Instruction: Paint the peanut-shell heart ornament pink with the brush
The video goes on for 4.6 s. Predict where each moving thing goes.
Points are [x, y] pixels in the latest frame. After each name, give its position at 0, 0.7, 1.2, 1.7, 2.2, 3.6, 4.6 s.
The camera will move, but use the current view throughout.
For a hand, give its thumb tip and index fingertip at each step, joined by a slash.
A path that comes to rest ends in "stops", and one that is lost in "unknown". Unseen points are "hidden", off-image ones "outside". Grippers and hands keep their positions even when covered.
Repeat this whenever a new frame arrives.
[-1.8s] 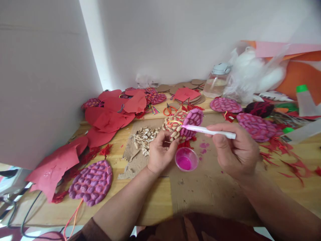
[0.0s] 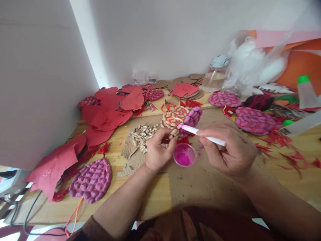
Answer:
right hand: [201, 138]/[199, 135] [199, 139]/[197, 135] [198, 138]/[196, 134] [202, 133]/[201, 129] [204, 132]/[202, 127] [207, 137]/[205, 133] [199, 144]/[199, 140]

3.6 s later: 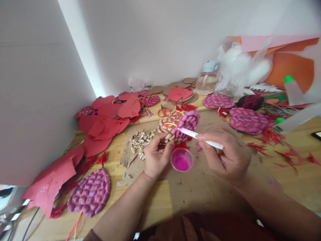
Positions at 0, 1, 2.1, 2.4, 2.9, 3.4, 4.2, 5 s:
white brush with pink tip: [200, 138] [194, 144] [196, 136] [195, 135] [198, 134] [197, 133] [191, 138] [191, 133]
right hand: [201, 141]/[198, 138] [194, 149]/[193, 145] [199, 139]/[197, 134] [199, 139]/[197, 134] [199, 138]/[196, 135] [198, 137]/[195, 133] [193, 142]/[190, 137] [194, 137]/[192, 130]

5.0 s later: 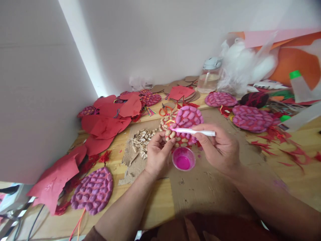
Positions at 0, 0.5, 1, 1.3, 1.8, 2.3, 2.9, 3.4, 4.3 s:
pink peanut-shell heart ornament: [186, 125] [186, 126] [186, 125] [186, 125] [184, 124] [174, 121] [171, 122] [173, 123] [184, 128]
white brush with pink tip: [193, 131] [198, 128] [194, 130] [193, 131] [199, 126] [198, 140] [190, 155] [188, 155] [185, 160]
left hand: [177, 139]/[172, 136] [177, 139]/[172, 136] [178, 138]/[172, 136] [177, 138]/[171, 136] [176, 137]/[169, 136] [168, 133]/[163, 133] [167, 132]/[161, 133] [168, 132]/[164, 132] [178, 139]/[173, 137]
right hand: [197, 135]/[194, 129] [200, 131]/[197, 127] [197, 132]/[195, 127] [197, 132]/[195, 127] [204, 128]/[201, 124] [203, 135]/[199, 137] [189, 154]/[188, 156] [187, 155]/[185, 154] [183, 162]/[181, 161]

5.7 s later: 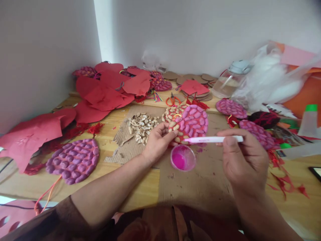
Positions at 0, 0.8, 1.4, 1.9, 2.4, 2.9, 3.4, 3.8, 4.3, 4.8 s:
white brush with pink tip: [213, 140] [200, 134] [201, 133] [205, 132] [204, 132] [206, 132] [206, 132] [210, 131] stops
right hand: [224, 138]/[218, 135] [203, 142]/[205, 133] [206, 141]/[206, 133] [208, 139]/[210, 131] [210, 139]/[210, 132] [211, 138]/[211, 131] [211, 138]/[212, 131] [213, 137]/[215, 129] [210, 140]/[211, 132] [212, 139]/[214, 131]

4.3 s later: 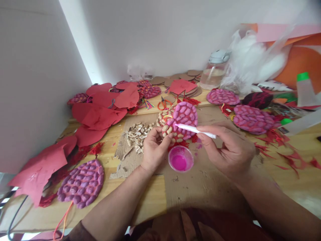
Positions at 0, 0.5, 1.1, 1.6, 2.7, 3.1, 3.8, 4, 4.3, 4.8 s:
pink peanut-shell heart ornament: [182, 122] [183, 122] [181, 122] [175, 116] [171, 114] [170, 114] [174, 117] [176, 117] [177, 118] [181, 119]
white brush with pink tip: [196, 131] [197, 128] [198, 128] [199, 130] [186, 162] [182, 158] [183, 157] [183, 157] [192, 143] [189, 130]
left hand: [173, 134]/[168, 133] [174, 134]/[168, 133] [172, 132]/[166, 131] [169, 130]/[162, 128] [168, 131]/[161, 126] [168, 131]/[161, 127] [171, 133]/[164, 130] [173, 134]/[166, 131] [172, 133]/[167, 130] [174, 134]/[170, 131]
right hand: [200, 136]/[198, 129] [202, 134]/[200, 127] [203, 134]/[202, 127] [205, 133]/[203, 127] [186, 163]/[184, 164] [181, 160]/[179, 158] [181, 158]/[180, 160] [181, 158]/[180, 159] [198, 138]/[194, 139] [189, 131]/[189, 124]

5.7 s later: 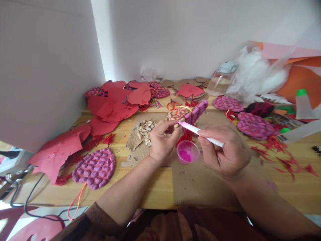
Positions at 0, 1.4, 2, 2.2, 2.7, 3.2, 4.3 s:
white brush with pink tip: [201, 133] [204, 130] [201, 131] [204, 129] [204, 125] [210, 120] [208, 126]
right hand: [200, 138]/[199, 134] [200, 135]/[203, 132] [200, 134]/[202, 132] [203, 132]/[203, 129] [205, 128]/[207, 123] [210, 125]/[212, 120] [207, 130]/[210, 124]

